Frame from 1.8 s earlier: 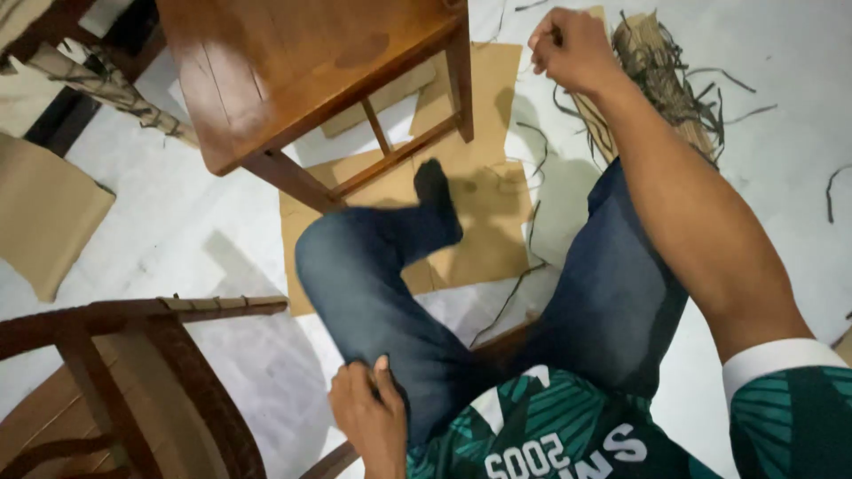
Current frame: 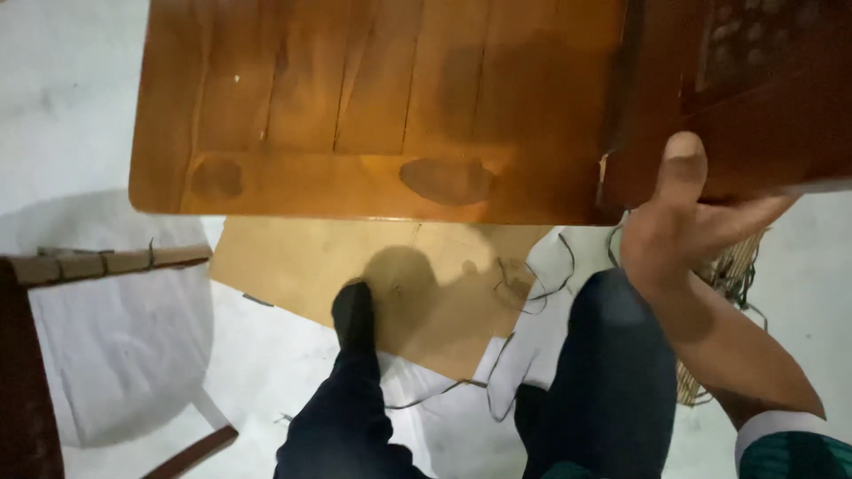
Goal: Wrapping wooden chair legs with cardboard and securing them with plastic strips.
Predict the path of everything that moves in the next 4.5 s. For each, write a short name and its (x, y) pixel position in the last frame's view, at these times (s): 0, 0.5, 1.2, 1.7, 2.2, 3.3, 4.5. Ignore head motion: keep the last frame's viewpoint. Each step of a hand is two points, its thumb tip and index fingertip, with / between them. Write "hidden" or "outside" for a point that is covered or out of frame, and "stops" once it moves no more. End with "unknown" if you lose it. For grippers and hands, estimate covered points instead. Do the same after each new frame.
folded cardboard sleeve: hidden hidden (600, 334) (565, 365) (409, 366) (398, 254) (418, 283)
black plastic strip: (549, 277) (549, 277) (549, 277) (549, 277) (549, 277) (549, 277) (521, 312)
right hand: (692, 143)/(808, 147) (709, 196)/(813, 213) (613, 328)/(627, 340) (567, 346)/(576, 330) (412, 352)/(416, 330) (456, 235)/(454, 221) (500, 330)/(507, 329)

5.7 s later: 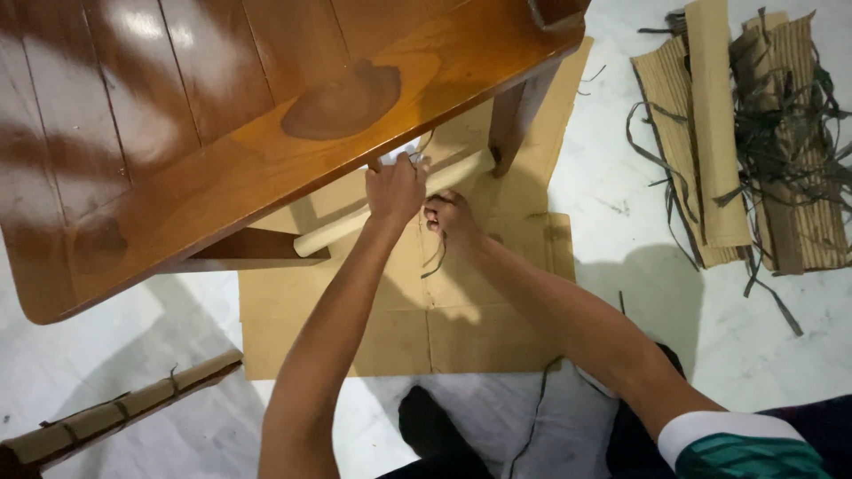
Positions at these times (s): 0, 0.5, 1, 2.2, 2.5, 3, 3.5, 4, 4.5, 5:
black plastic strip: (434, 220) (427, 206) (423, 198) (416, 176) (423, 183) (422, 170) (432, 185) (439, 197) (438, 188) (428, 191)
left hand: (423, 172)/(408, 163) (409, 158)/(413, 167) (420, 164)/(414, 168) (395, 148)/(396, 150) (395, 142)/(402, 156) (424, 188)/(421, 178) (431, 193)/(433, 186) (444, 189)/(445, 187) (430, 170)/(435, 171) (422, 185)/(415, 179)
right hand: (430, 202)/(432, 195) (426, 205)/(427, 202) (417, 208)/(423, 215) (435, 190)/(445, 196) (429, 193)/(445, 196) (412, 145)/(420, 155) (422, 138)/(425, 126) (437, 209)/(454, 216) (446, 210)/(442, 224) (438, 220)/(439, 222)

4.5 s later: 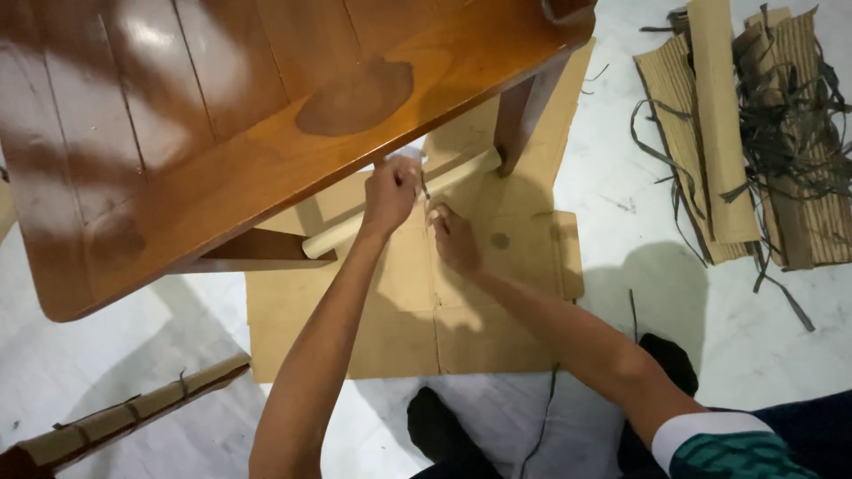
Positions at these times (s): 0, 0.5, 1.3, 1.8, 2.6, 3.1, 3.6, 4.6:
left hand: (415, 172)/(421, 173) (408, 187)/(401, 181) (410, 198)/(401, 198) (407, 203)/(396, 205) (424, 222)/(426, 228) (419, 212)/(416, 216) (390, 190)/(402, 183) (409, 187)/(412, 191)
right hand: (433, 211)/(430, 225) (426, 221)/(428, 223) (429, 187)/(425, 192) (412, 182)/(417, 187) (409, 133)/(409, 139) (423, 177)/(427, 180) (418, 193)/(427, 194) (423, 178)/(419, 177)

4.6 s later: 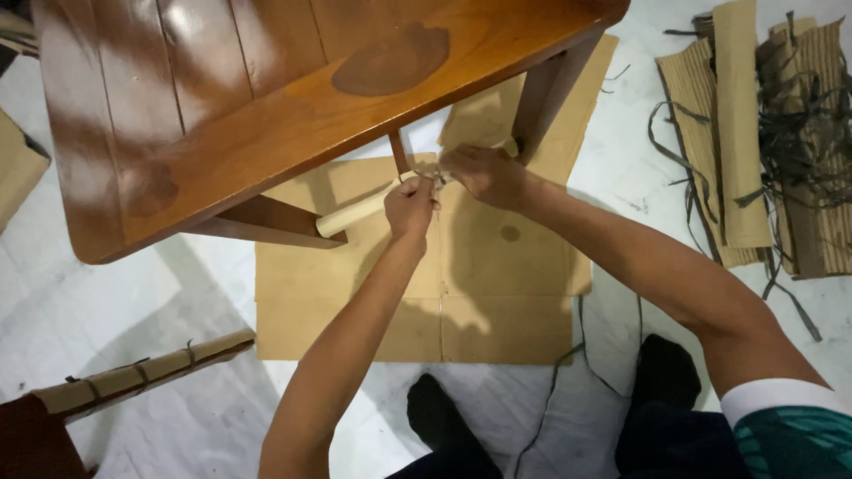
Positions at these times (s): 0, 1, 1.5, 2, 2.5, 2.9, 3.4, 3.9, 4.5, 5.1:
black plastic strip: (438, 180) (441, 175) (445, 170) (442, 163) (454, 164) (453, 165) (448, 164) (445, 163) stops
left hand: (433, 180)/(435, 185) (441, 201)/(439, 202) (444, 172)/(442, 167) (441, 166)/(436, 174) (447, 165)/(437, 177) (445, 168)/(435, 177) (444, 169)/(438, 173) (435, 177)/(436, 173) (437, 179)/(437, 174) (428, 174)/(426, 169)
right hand: (449, 170)/(446, 169) (445, 191)/(444, 189) (449, 186)/(449, 180) (445, 173)/(447, 180) (448, 170)/(457, 177) (447, 175)/(448, 179) (439, 180)/(441, 174) (441, 181)/(438, 175) (438, 179)/(437, 173) (449, 186)/(446, 189)

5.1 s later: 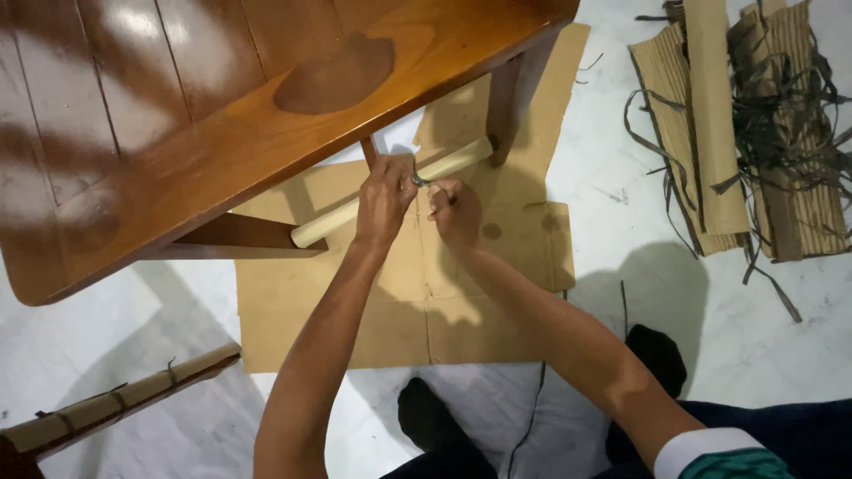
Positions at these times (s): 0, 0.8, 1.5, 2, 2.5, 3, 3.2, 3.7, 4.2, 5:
black plastic strip: (634, 125) (634, 125) (614, 116) (434, 209) (429, 177) (426, 158) (415, 151) (433, 151) (430, 166) (436, 174)
left hand: (410, 178)/(408, 174) (440, 206)/(439, 194) (364, 159)/(370, 151) (415, 157)/(415, 160) (422, 156)/(417, 157) (418, 160)/(409, 162) (421, 157)/(417, 152) (424, 150)/(426, 149) (416, 152)/(410, 150) (428, 145)/(418, 153)
right hand: (434, 188)/(431, 191) (588, 167)/(584, 163) (611, 149)/(610, 157) (436, 201)/(440, 203) (440, 195)/(440, 194) (434, 164)/(432, 175) (415, 135)/(423, 154) (415, 109)/(413, 113) (448, 196)/(453, 182) (444, 207)/(440, 211)

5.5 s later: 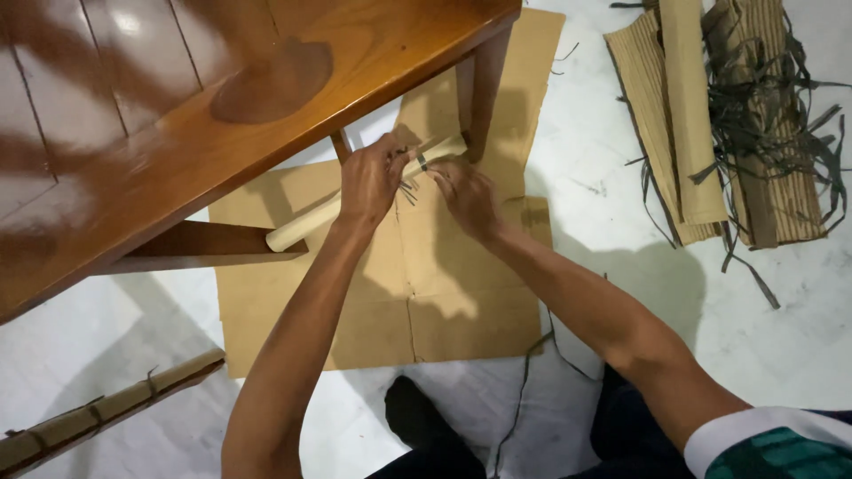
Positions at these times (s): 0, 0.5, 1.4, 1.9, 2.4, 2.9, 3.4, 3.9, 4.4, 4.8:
left hand: (414, 158)/(397, 156) (424, 165)/(417, 161) (425, 150)/(419, 159) (423, 151)/(421, 154) (410, 135)/(416, 141) (407, 137)/(408, 140) (422, 163)/(420, 156) (422, 155)/(421, 153) (428, 153)/(420, 153) (422, 153)/(412, 159)
right hand: (430, 171)/(430, 168) (418, 154)/(425, 159) (425, 151)/(429, 152) (430, 152)/(418, 151) (423, 159)/(427, 155) (430, 188)/(433, 186) (433, 173)/(439, 171) (429, 168)/(426, 165) (428, 154)/(433, 154) (431, 155)/(436, 164)

